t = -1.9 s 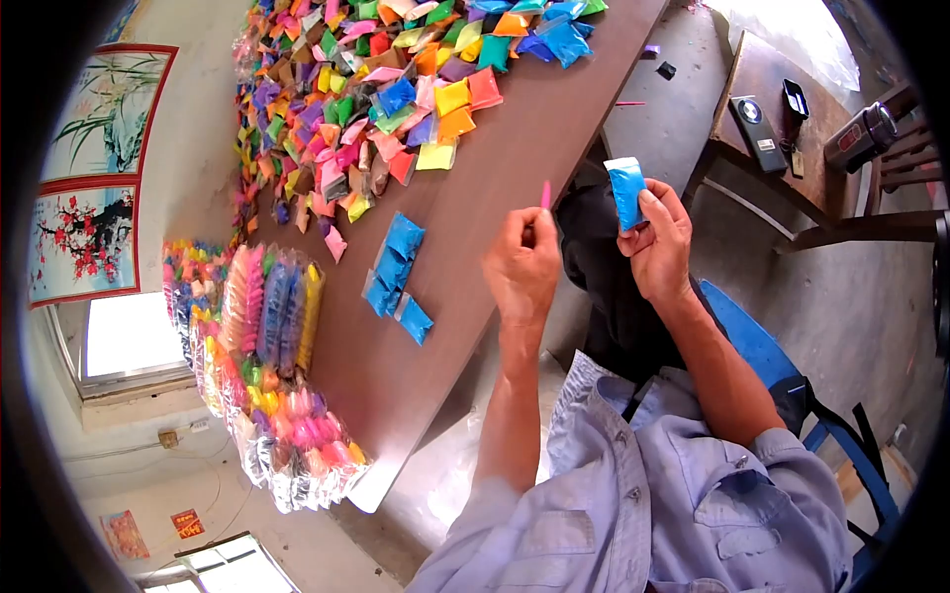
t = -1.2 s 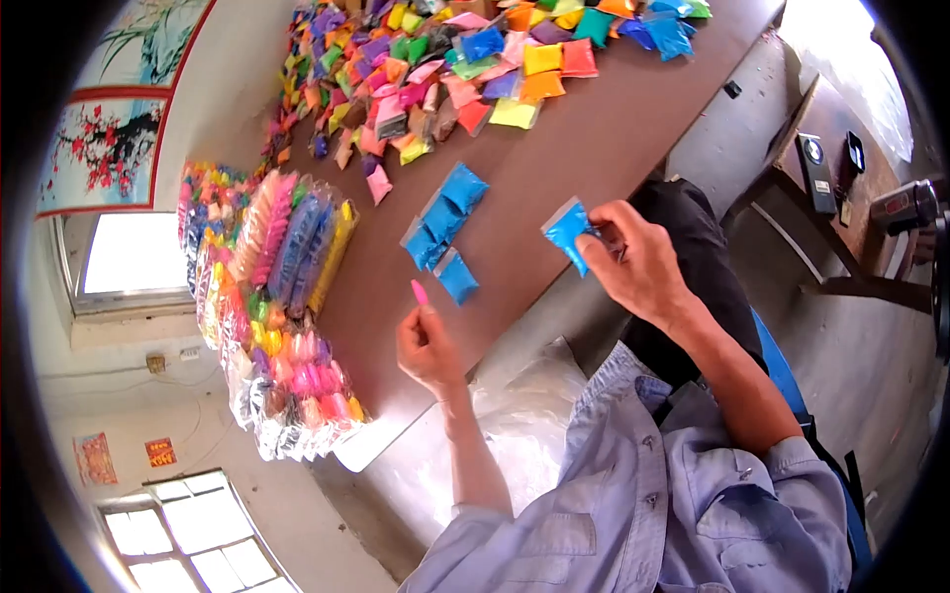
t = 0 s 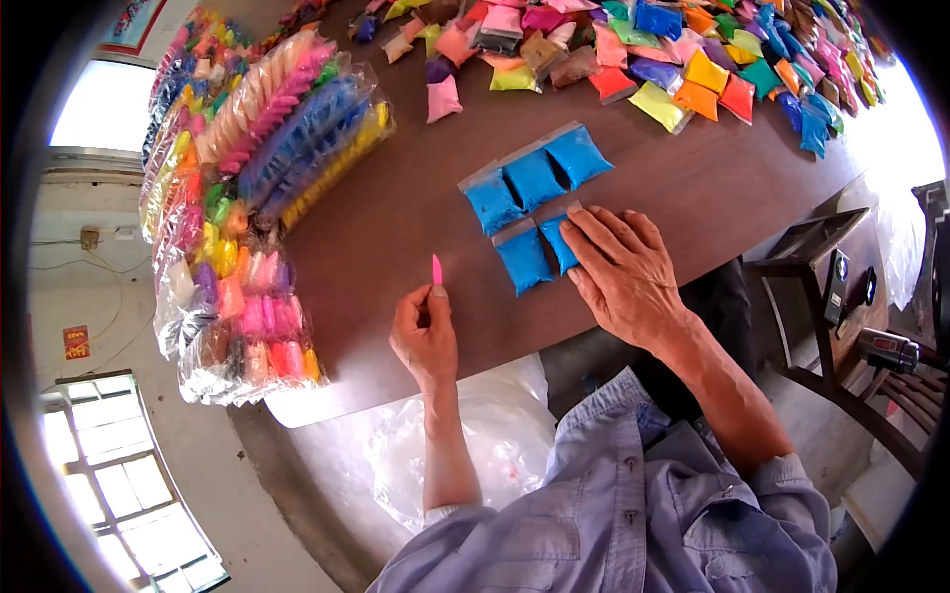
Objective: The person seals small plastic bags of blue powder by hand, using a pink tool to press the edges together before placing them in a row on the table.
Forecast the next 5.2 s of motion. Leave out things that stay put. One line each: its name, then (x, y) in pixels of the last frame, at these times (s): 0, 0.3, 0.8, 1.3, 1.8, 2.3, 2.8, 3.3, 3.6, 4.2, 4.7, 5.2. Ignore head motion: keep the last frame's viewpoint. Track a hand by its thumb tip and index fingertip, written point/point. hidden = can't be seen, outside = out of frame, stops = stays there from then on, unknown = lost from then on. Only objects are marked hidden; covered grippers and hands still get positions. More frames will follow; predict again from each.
pink stick tool: (436, 271) (435, 271) (434, 271) (433, 272) (428, 276) (732, 254) (733, 217) (745, 216) (737, 220) (762, 223) (766, 193) (729, 239)
small bag of blue powder: (813, 132) (813, 132) (813, 132) (827, 147) (730, 257) (727, 269) (730, 266) (737, 264) (741, 264) (798, 274) (796, 263) (738, 245)
left hand: (437, 287)/(436, 288) (435, 287)/(433, 286) (435, 288)/(432, 287) (432, 286)/(432, 290) (436, 295)/(434, 295) (717, 268)/(716, 260) (721, 228)/(718, 224) (734, 224)/(727, 223) (727, 226)/(721, 222) (757, 234)/(747, 228) (761, 204)/(748, 199) (721, 248)/(711, 239)
right hand: (577, 273)/(570, 231) (579, 270)/(572, 228) (788, 181)/(799, 163) (828, 166)/(833, 169) (744, 267)/(743, 255) (735, 268)/(736, 264) (740, 269)/(740, 266) (747, 266)/(750, 263) (751, 266)/(754, 263) (814, 285)/(805, 271) (790, 276)/(809, 258) (726, 284)/(745, 259)

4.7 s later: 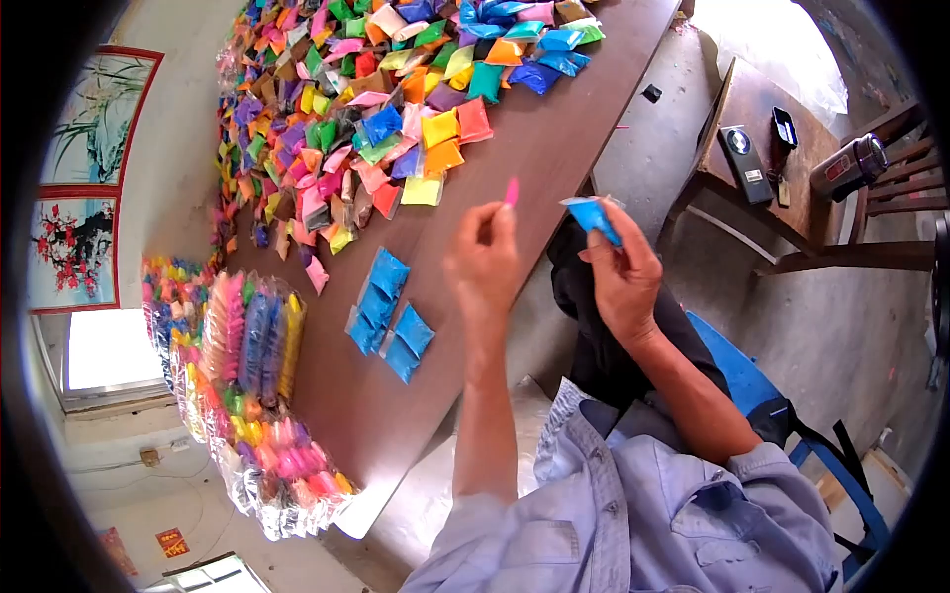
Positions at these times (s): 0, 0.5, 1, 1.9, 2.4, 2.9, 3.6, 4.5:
pink stick tool: (512, 193) (512, 254) (527, 244) (510, 253) (523, 256) (531, 251) (520, 224) (512, 258)
small bag of blue powder: (594, 218) (516, 254) (525, 254) (519, 256) (512, 255) (519, 254) (522, 258) (508, 256)
left hand: (506, 209)/(503, 211) (505, 267)/(497, 265) (515, 254)/(509, 254) (501, 266)/(498, 269) (511, 270)/(505, 274) (519, 259)/(513, 259) (508, 232)/(502, 236) (503, 269)/(497, 273)
right hand: (596, 235)/(603, 202) (537, 288)/(521, 264) (536, 286)/(526, 267) (539, 293)/(527, 266) (542, 281)/(531, 270) (545, 279)/(533, 271) (545, 279)/(534, 273) (535, 281)/(525, 268)

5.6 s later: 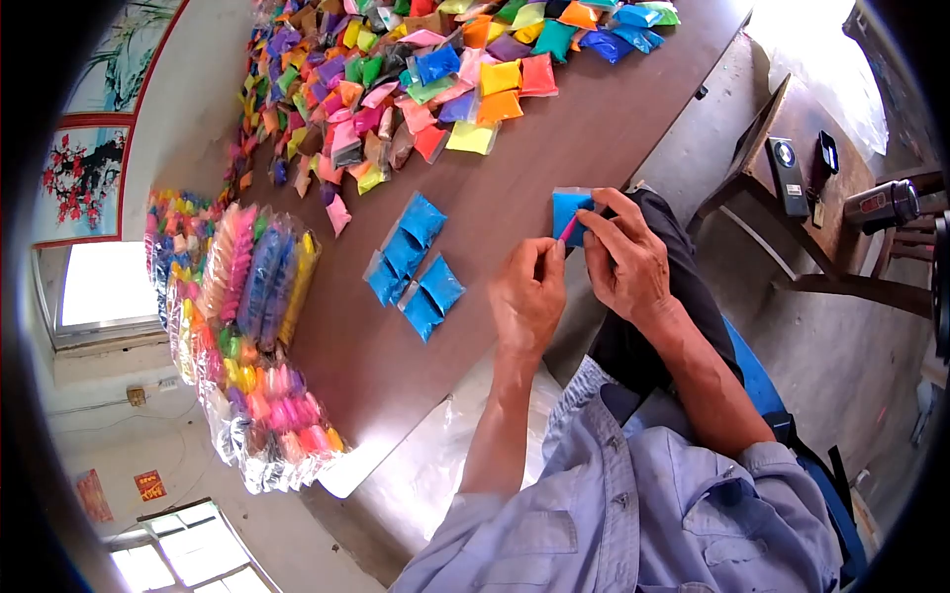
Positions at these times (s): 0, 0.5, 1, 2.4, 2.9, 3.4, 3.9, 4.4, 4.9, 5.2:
pink stick tool: (567, 230) (555, 221) (554, 230) (558, 218) (581, 206) (517, 197) (585, 189) (600, 205) (599, 191) (571, 170)
small bag of blue powder: (572, 213) (563, 214) (563, 212) (566, 211) (572, 216) (578, 203) (589, 204) stops
left hand: (557, 241)/(549, 246) (543, 234)/(537, 241) (549, 246)/(542, 249) (546, 227)/(538, 226) (565, 205)/(563, 201) (510, 213)/(503, 216) (575, 205)/(568, 206) (588, 216)/(579, 216) (585, 198)/(575, 199) (561, 178)/(553, 185)
right hand: (592, 240)/(589, 220) (587, 231)/(586, 222) (588, 229)/(587, 220) (585, 239)/(585, 222) (588, 235)/(588, 223) (610, 219)/(606, 207) (608, 225)/(613, 201) (615, 209)/(619, 205) stops

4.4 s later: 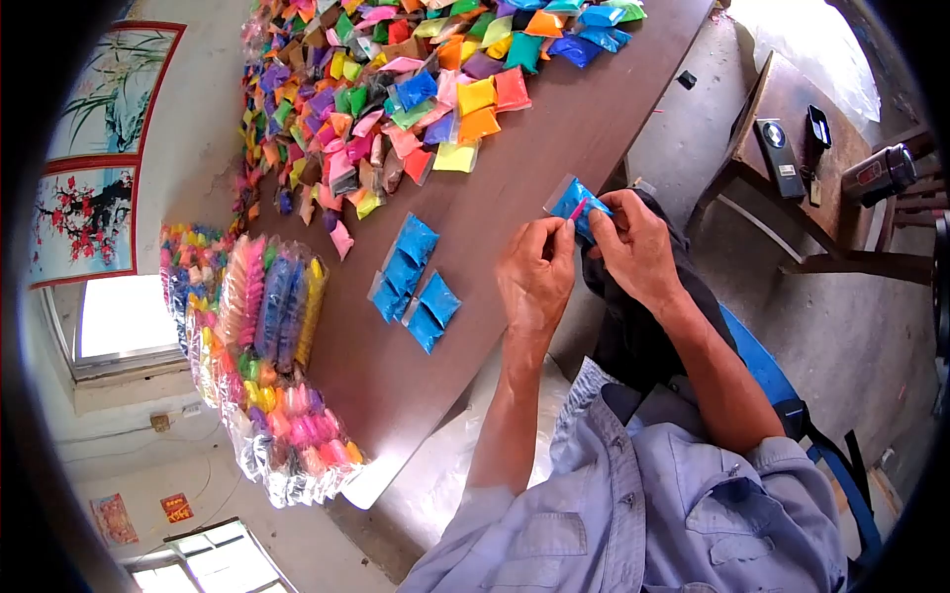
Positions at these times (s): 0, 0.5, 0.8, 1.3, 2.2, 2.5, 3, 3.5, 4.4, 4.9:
pink stick tool: (577, 211) (574, 197) (548, 179) (534, 196) (376, 346) stops
small bag of blue powder: (579, 208) (582, 211) (578, 210) (583, 208) (455, 263) (450, 265) (460, 263) stops
small bag of blue powder: (606, 39) (606, 39) (606, 39) (606, 39) (606, 39) (606, 39) (606, 39) (606, 39) (610, 98) (574, 161)
left hand: (565, 223)/(558, 224) (560, 206)/(553, 207) (538, 188)/(532, 196) (526, 213)/(517, 218) (376, 355)/(381, 360) stops
right hand: (592, 213)/(598, 208) (594, 214)/(596, 209) (594, 214)/(596, 209) (601, 214)/(602, 205) (463, 265)/(468, 252) (457, 271)/(464, 257) (494, 236)/(493, 223) (642, 44)/(645, 31) (615, 121)/(628, 120) (582, 184)/(590, 165)

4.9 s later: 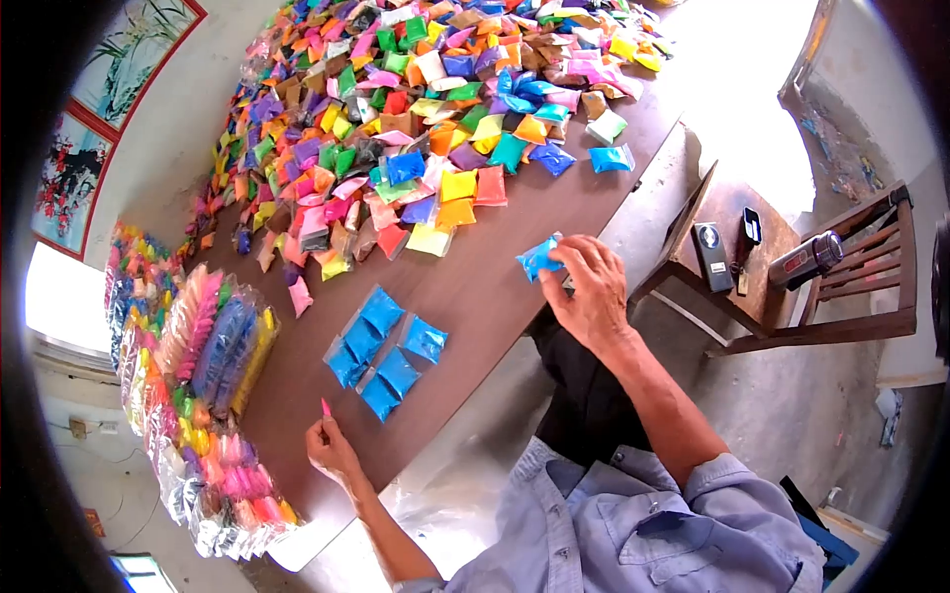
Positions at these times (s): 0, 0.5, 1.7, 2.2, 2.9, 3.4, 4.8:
pink stick tool: (327, 409) (343, 401) (550, 276) (547, 274) (544, 272) (558, 280) (558, 276)
small bag of blue powder: (540, 259) (558, 283) stops
left hand: (325, 418)/(326, 421) (344, 412)/(345, 413) (539, 295)/(540, 283) (542, 287)/(540, 285) (534, 285)/(531, 283) (546, 293)/(544, 287) (552, 288)/(546, 292)
right hand: (546, 280)/(555, 264) (556, 300)/(573, 271) (552, 299)/(568, 277) (551, 300)/(568, 278) (560, 289)/(575, 281) (561, 285)/(564, 281) (561, 281)/(565, 283)

